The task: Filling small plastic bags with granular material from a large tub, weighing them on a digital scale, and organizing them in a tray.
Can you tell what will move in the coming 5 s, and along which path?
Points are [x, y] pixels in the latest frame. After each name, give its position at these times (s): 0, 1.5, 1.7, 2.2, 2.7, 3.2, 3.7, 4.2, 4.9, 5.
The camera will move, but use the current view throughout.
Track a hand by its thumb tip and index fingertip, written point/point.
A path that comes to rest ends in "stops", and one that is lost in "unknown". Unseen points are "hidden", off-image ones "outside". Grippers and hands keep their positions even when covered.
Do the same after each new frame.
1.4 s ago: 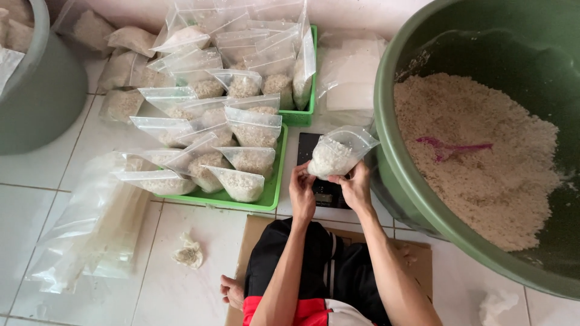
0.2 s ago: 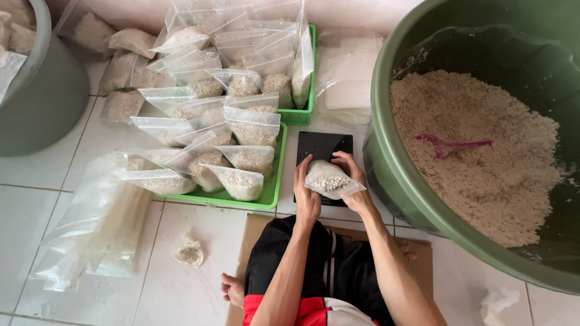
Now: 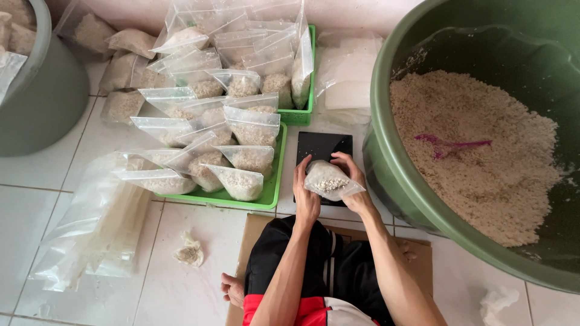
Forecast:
clear zip bag of white grains: [332, 181] [324, 165] [326, 166] [328, 171] [327, 172] [330, 175] [330, 178] [324, 174] stops
left hand: [313, 175]/[313, 154] [309, 147]/[309, 148] [305, 147]/[307, 149] [316, 160]/[314, 155] [309, 153]/[315, 153] [324, 158]/[323, 155] [324, 163]/[325, 158] [311, 172]/[316, 155] [324, 173]/[326, 159] [324, 166]/[323, 155]
right hand: [324, 186]/[331, 154] [336, 163]/[343, 149] [340, 160]/[345, 154] [342, 157]/[341, 162] [336, 159]/[338, 161] stops

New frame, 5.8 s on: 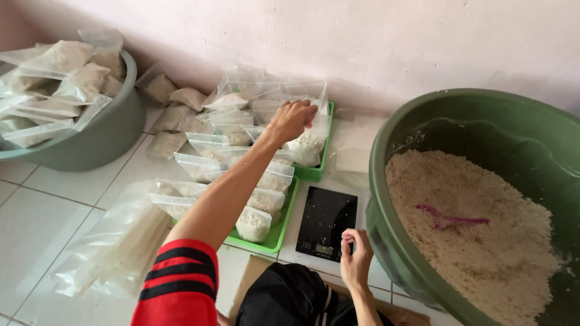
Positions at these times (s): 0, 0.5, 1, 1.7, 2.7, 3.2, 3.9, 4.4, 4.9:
clear zip bag for grains: hidden hidden hidden [344, 160] [338, 211] [338, 215] [446, 156] [480, 147] [473, 149]
magenta plastic scoop: [447, 218] [447, 218] [447, 218] [447, 218] [447, 218] [447, 218] [447, 218] [447, 218] [436, 221]
left hand: [305, 120]/[309, 118] [308, 130]/[313, 105] [335, 182]/[342, 162] [349, 170]/[348, 166] [330, 214]/[325, 193] [324, 223]/[324, 201] [449, 190]/[475, 119] [481, 176]/[487, 129] [474, 173]/[473, 131]
right hand: [343, 242]/[342, 236] [340, 236]/[339, 233] [336, 245]/[332, 239] [337, 243]/[334, 240] [332, 239]/[329, 235] [335, 240]/[333, 238] [472, 177]/[498, 152] [448, 220]/[454, 204] [440, 234]/[446, 233]

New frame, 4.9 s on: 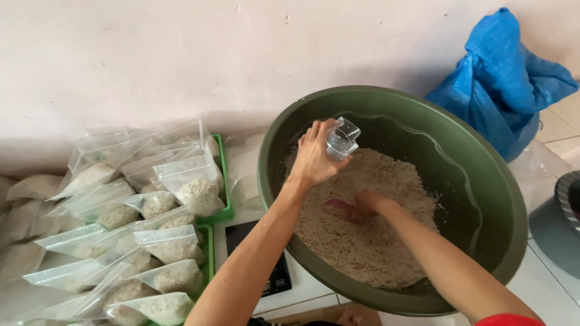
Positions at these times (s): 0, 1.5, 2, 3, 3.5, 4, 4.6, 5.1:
clear zip bag for grains: [342, 139] [364, 168] [369, 165] [366, 154] [362, 149] [355, 136] [357, 148] [359, 155]
magenta plastic scoop: [343, 208] [409, 160] [386, 158] [439, 163] hidden hidden [377, 196] [401, 142]
left hand: [350, 160]/[336, 124] [362, 194]/[355, 146] [361, 189]/[359, 146] [360, 176]/[354, 135] [363, 172]/[350, 132] [358, 160]/[347, 113] [357, 170]/[347, 132] [356, 182]/[349, 129]
right hand: [354, 213]/[359, 209] [433, 158]/[438, 170] [414, 159]/[418, 171] [414, 170]/[419, 172] [370, 159]/[372, 160] [349, 196]/[334, 192] [396, 195]/[395, 198] [430, 137]/[433, 146]

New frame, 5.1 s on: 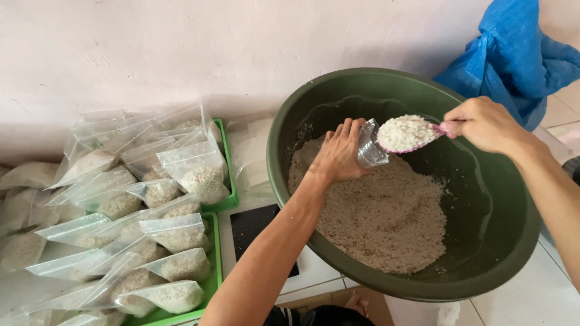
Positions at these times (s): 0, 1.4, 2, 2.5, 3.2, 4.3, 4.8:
clear zip bag for grains: [371, 145] [362, 128] [360, 128] [368, 135] [370, 138] [364, 127] [391, 114]
magenta plastic scoop: [422, 133] [363, 212] [370, 197] [428, 130] [411, 115] [368, 192] [368, 192]
left hand: [367, 173]/[361, 118] [364, 148]/[352, 118] [361, 149]/[348, 110] [365, 156]/[354, 115] [369, 161]/[358, 125] [384, 155]/[355, 99] [355, 182]/[343, 145]
right hand: [448, 127]/[450, 136] [374, 202]/[377, 198] [389, 188]/[390, 198] [476, 123]/[472, 138] [429, 96]/[431, 106] [355, 181]/[344, 157] [369, 156]/[382, 119]

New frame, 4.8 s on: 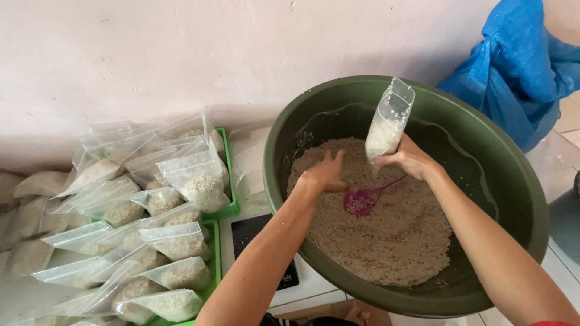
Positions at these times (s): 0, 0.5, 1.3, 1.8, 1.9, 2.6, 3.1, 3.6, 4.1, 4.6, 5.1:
clear zip bag for grains: [389, 122] [385, 134] [381, 116] [380, 116] [379, 115] [374, 114] [382, 121] [387, 134] [389, 131] [377, 114] [366, 109]
magenta plastic scoop: [368, 197] [368, 197] [366, 200] [364, 170] [362, 170] [372, 200] [456, 162] [470, 122] [447, 102] [447, 145] [380, 204]
left hand: [354, 191]/[342, 153] [362, 164]/[354, 127] [364, 153]/[349, 128] [362, 151]/[348, 128] [363, 151]/[348, 128] [356, 149]/[341, 133] [353, 150]/[344, 125] [339, 152]/[350, 126] [351, 152]/[351, 130] [371, 156]/[355, 126] [374, 146]/[349, 134]
right hand: [368, 165]/[381, 127] [364, 164]/[370, 138] [378, 191]/[393, 193] [383, 181]/[386, 179] [381, 181]/[385, 183] [376, 195]/[374, 202] [507, 153]/[501, 167] [527, 105]/[541, 125] [478, 55]/[501, 89] [477, 115]/[487, 130] [383, 162]/[392, 169]

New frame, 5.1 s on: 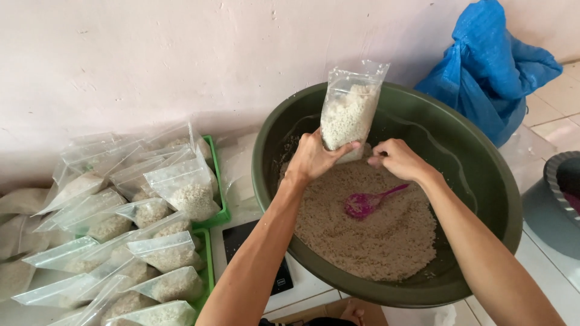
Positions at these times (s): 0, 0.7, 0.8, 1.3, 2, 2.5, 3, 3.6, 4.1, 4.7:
clear zip bag for grains: [351, 110] [351, 111] [349, 111] [351, 113] [362, 120] [363, 124] [364, 133] [368, 137] [367, 138] [373, 135]
left hand: [361, 145]/[335, 135] [358, 146]/[335, 134] [359, 146]/[337, 130] [365, 149]/[343, 116] [366, 155]/[343, 127] [338, 127]/[336, 130] [328, 120]/[331, 123] [348, 135]/[344, 128] [326, 123]/[331, 124] [327, 145]/[324, 147]
right hand: [369, 161]/[378, 167] [353, 169]/[348, 124] [351, 171]/[348, 129] [339, 180]/[342, 137] [336, 178]/[341, 142] [345, 168]/[352, 138] [362, 177]/[362, 150] [374, 182]/[369, 152] [379, 182]/[376, 155] [382, 178]/[383, 153]

